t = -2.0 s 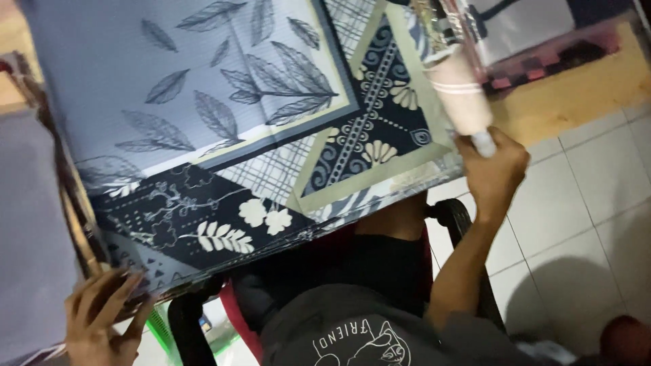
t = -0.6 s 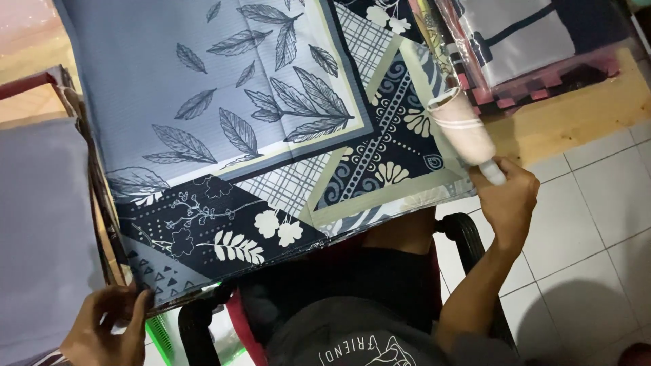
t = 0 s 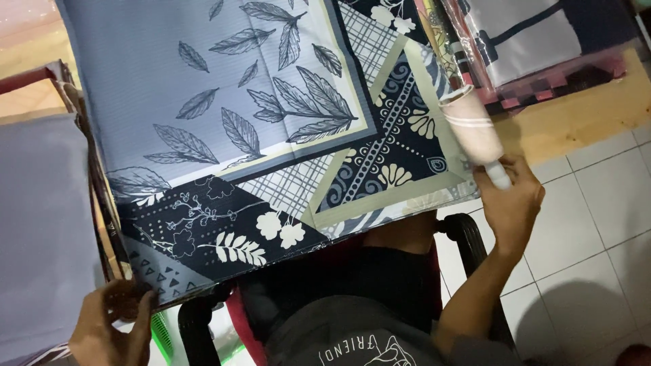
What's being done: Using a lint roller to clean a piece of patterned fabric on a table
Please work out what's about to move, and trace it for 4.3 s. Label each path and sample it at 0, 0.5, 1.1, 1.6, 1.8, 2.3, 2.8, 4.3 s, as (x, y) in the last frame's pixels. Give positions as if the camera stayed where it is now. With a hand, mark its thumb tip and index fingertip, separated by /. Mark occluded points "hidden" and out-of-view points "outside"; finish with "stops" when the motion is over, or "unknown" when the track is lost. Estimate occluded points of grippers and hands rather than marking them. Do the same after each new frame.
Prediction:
lint roller with white handle: (477, 137) (338, 216) (434, 197) (491, 176) (478, 149) (527, 155) (520, 152) (550, 156)
left hand: (157, 298)/(128, 283) (300, 234)/(286, 165) (302, 245)/(294, 175) (294, 225)/(284, 159) (279, 165)/(273, 115) (404, 115)/(423, 99) (427, 95)/(427, 95) (457, 112)/(447, 106)
right hand: (475, 172)/(493, 167) (366, 265)/(350, 263) (433, 253)/(420, 251) (476, 226)/(460, 220) (448, 196)/(450, 193) (465, 188)/(477, 184) (459, 185)/(470, 176) (481, 187)/(480, 187)

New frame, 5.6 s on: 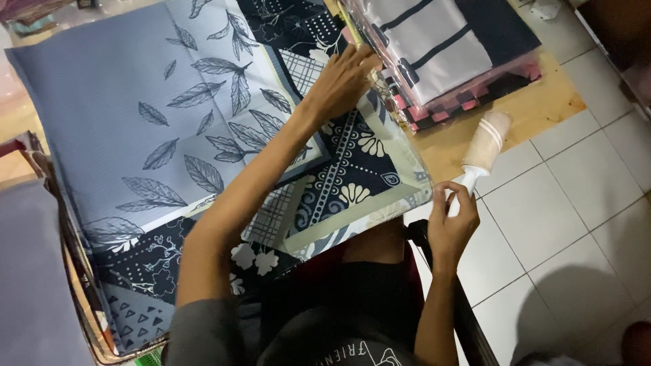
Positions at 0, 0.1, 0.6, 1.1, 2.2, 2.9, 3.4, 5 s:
lint roller with white handle: (481, 158) (477, 160) (325, 225) (393, 176) (371, 123) (402, 139) (346, 211) (347, 175)
left hand: (371, 83)/(375, 62) (358, 90)/(362, 65) (230, 202)/(200, 149) (235, 194)/(200, 145) (237, 197)/(206, 147) (249, 233)/(236, 160) (247, 238)/(234, 159) outside
right hand: (441, 193)/(440, 191) (450, 202)/(441, 196) (353, 266)/(340, 268) (395, 226)/(381, 210) (379, 168)/(378, 154) (404, 181)/(407, 163) (367, 257)/(354, 254) (362, 223)/(349, 227)

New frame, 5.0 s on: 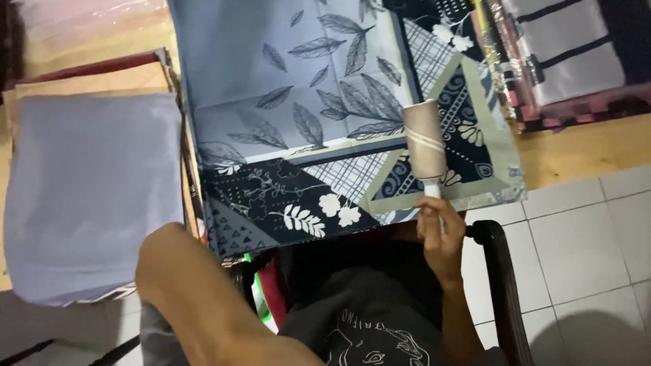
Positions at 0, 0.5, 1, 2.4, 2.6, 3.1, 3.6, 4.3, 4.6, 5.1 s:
lint roller with white handle: (427, 158) (439, 154) (419, 150) (273, 159) (287, 227) (299, 220) (373, 203) (408, 214) (433, 208) (425, 171)
right hand: (430, 207)/(414, 208) (438, 203)/(420, 202) (425, 200)/(439, 181) (309, 162)/(305, 155) (324, 220)/(315, 211) (310, 255)/(304, 246) (378, 232)/(364, 230) (412, 249)/(397, 249) (438, 241)/(425, 238) (430, 211)/(435, 199)

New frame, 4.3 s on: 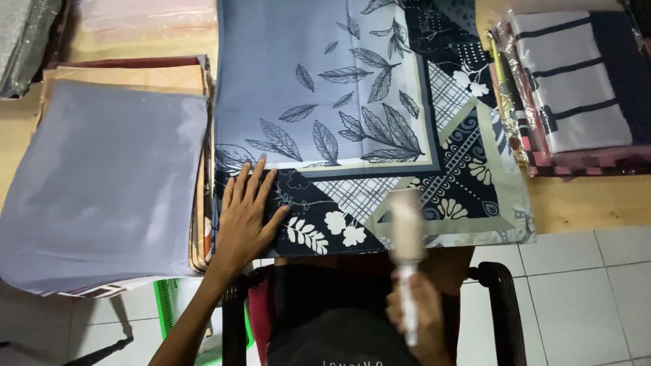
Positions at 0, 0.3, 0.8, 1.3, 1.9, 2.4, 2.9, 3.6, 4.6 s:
lint roller with white handle: (407, 244) (433, 243) (428, 201) (396, 143) (413, 155) (367, 176) (421, 186) (470, 190) (453, 235)
left hand: (289, 206)/(276, 166) (288, 209)/(275, 167) (292, 189)/(275, 149) (321, 155)/(314, 110) (323, 161)/(313, 109) (319, 145)/(315, 106) (319, 154)/(307, 114) (298, 221)/(281, 171) (288, 224)/(270, 169)
right hand: (407, 280)/(392, 279) (434, 277)/(421, 273) (429, 242)/(436, 231) (401, 178)/(402, 167) (419, 189)/(423, 177) (381, 218)/(383, 206) (416, 227)/(425, 214) (454, 231)/(466, 217) (451, 274)/(460, 264)

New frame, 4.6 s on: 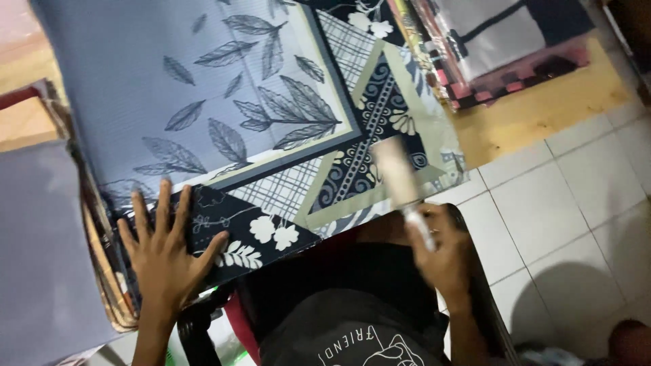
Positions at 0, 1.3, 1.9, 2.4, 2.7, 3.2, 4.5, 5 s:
lint roller with white handle: (402, 188) (439, 175) (438, 182) (319, 119) (227, 137) (245, 227) (233, 282) (273, 221)
left hand: (227, 236)/(188, 183) (225, 236)/(185, 183) (227, 234)/(187, 182) (184, 151)/(172, 112) (164, 80)/(177, 73) (170, 82)/(183, 66) (164, 92)/(174, 81) (200, 170)/(190, 139)
right hand: (409, 227)/(415, 214) (438, 213)/(446, 201) (437, 223)/(443, 207) (353, 153)/(356, 127) (265, 143)/(259, 127) (281, 212)/(275, 201) (283, 274)/(269, 262) (306, 264)/(297, 271)

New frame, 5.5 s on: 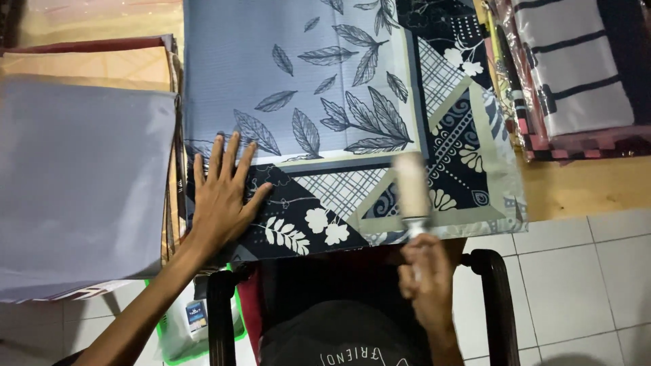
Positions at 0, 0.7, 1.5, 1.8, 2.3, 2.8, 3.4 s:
lint roller with white handle: (413, 201) (448, 205) (508, 215) (552, 185) (442, 140) (499, 139) (490, 23)
blue leaf-patterned fabric: (341, 107) (341, 107) (341, 107) (341, 107) (333, 131) (346, 127) (340, 171)
left hand: (270, 184)/(254, 141) (268, 184)/(251, 141) (269, 186)/(253, 143) (287, 152)/(262, 119) (349, 4)/outside (347, 16)/(348, 10) (295, 223)/(302, 210)
right hand: (416, 250)/(411, 249) (444, 254)/(438, 254) (488, 257)/(486, 258) (514, 232)/(500, 229) (436, 183)/(424, 185) (478, 183)/(462, 181) (481, 50)/(468, 50)

